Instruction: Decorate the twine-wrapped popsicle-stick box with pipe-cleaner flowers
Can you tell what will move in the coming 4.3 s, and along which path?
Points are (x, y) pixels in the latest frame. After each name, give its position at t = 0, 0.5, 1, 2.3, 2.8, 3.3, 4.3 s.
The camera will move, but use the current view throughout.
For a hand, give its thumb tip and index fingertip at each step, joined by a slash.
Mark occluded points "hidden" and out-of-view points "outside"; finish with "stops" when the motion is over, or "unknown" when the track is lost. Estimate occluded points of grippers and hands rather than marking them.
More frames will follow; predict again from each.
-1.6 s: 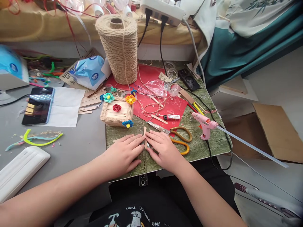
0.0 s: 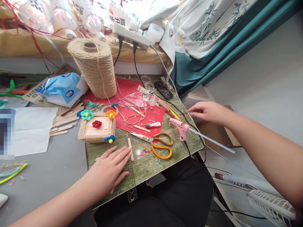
clear pen with black cap: hidden hidden hidden hidden (201, 181) (147, 144) (143, 146)
left hand: (129, 170)/(133, 155) (129, 169)/(135, 154) (129, 168)/(135, 155) (130, 169)/(133, 155) (119, 171)/(132, 155) (118, 167)/(132, 155) (119, 169)/(132, 154)
right hand: (192, 114)/(190, 114) (179, 123)/(179, 123) (180, 122)/(182, 120) unknown

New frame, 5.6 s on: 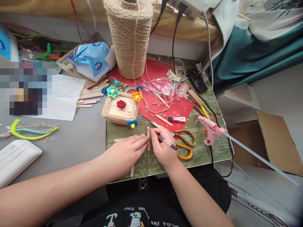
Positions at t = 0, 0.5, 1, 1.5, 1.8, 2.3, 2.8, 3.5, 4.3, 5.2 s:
clear pen with black cap: (164, 140) (164, 140) (166, 139) (165, 140) (166, 140) (178, 162) (164, 171) (160, 168) (180, 164) (173, 146)
left hand: (135, 156)/(149, 144) (134, 155)/(149, 143) (132, 155)/(150, 143) (132, 154)/(149, 143) (132, 154)/(149, 143) (135, 149)/(151, 143) (143, 148)/(153, 143) stops
right hand: (153, 133)/(150, 132) (154, 133)/(151, 133) (155, 132)/(152, 133) (155, 132)/(152, 134) (157, 132)/(153, 134) (164, 151)/(163, 149) (156, 162)/(153, 154) (154, 160)/(151, 151) (168, 157)/(163, 152) (160, 141)/(159, 148)

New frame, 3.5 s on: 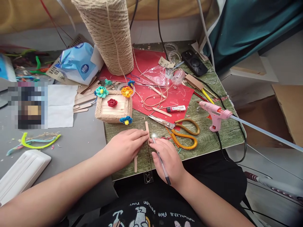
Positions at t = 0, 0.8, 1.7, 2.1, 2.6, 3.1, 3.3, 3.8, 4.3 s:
clear pen with black cap: (161, 161) (180, 156) (171, 138) (175, 144) (164, 158) (177, 157) (173, 155) (166, 155) (165, 156)
right hand: (154, 154)/(149, 146) (167, 149)/(161, 145) (157, 134)/(157, 141) (162, 141)/(157, 133) (153, 150)/(151, 144) (166, 150)/(159, 140) (161, 148)/(158, 144) (156, 149)/(154, 146) (154, 149)/(152, 147)

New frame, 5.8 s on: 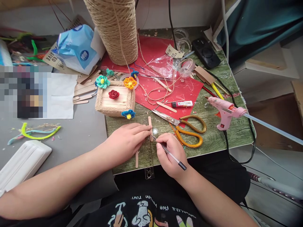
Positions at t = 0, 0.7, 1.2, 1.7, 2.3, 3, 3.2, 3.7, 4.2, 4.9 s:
clear pen with black cap: (169, 153) (168, 153) (167, 154) (167, 154) (167, 154) (168, 154) (169, 154) (168, 154) (172, 155) (163, 158)
right hand: (159, 146)/(157, 143) (158, 145)/(156, 144) (157, 145)/(155, 143) (157, 145)/(155, 143) (157, 145)/(155, 143) (158, 145)/(156, 143) (159, 145)/(157, 142) (159, 144)/(157, 143) (162, 144)/(160, 142) (155, 150)/(149, 146)

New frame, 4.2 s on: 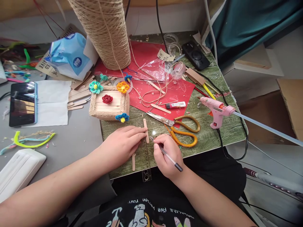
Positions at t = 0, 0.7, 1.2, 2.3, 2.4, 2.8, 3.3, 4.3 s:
clear pen with black cap: (167, 156) (159, 159) (161, 151) (163, 167) (166, 167) (159, 148) (157, 147) (156, 144)
wooden popsicle stick: (146, 131) (145, 132) (155, 133) stops
wooden popsicle stick: (134, 161) (134, 161) (134, 161) (147, 159) (147, 158) (145, 132) stops
left hand: (141, 141)/(147, 136) (138, 139)/(146, 135) (130, 140)/(129, 136) (137, 157)/(142, 157) (137, 157)/(141, 157) (135, 151)/(137, 152) (140, 148)/(146, 143) (140, 148)/(148, 140)
right hand: (157, 146)/(154, 144) (151, 152)/(144, 148) (155, 147)/(150, 141) (152, 163)/(147, 164) (155, 162)/(149, 165) (156, 141)/(148, 143) (149, 142)/(142, 137) (149, 141)/(141, 133)

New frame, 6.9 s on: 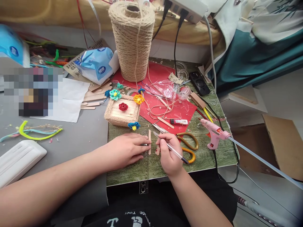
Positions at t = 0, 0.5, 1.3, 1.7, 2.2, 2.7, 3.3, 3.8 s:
clear pen with black cap: (171, 148) (170, 165) (169, 169) stops
left hand: (143, 156)/(152, 149) (142, 155)/(153, 142) stops
right hand: (163, 141)/(159, 137) (161, 160)/(158, 157) stops

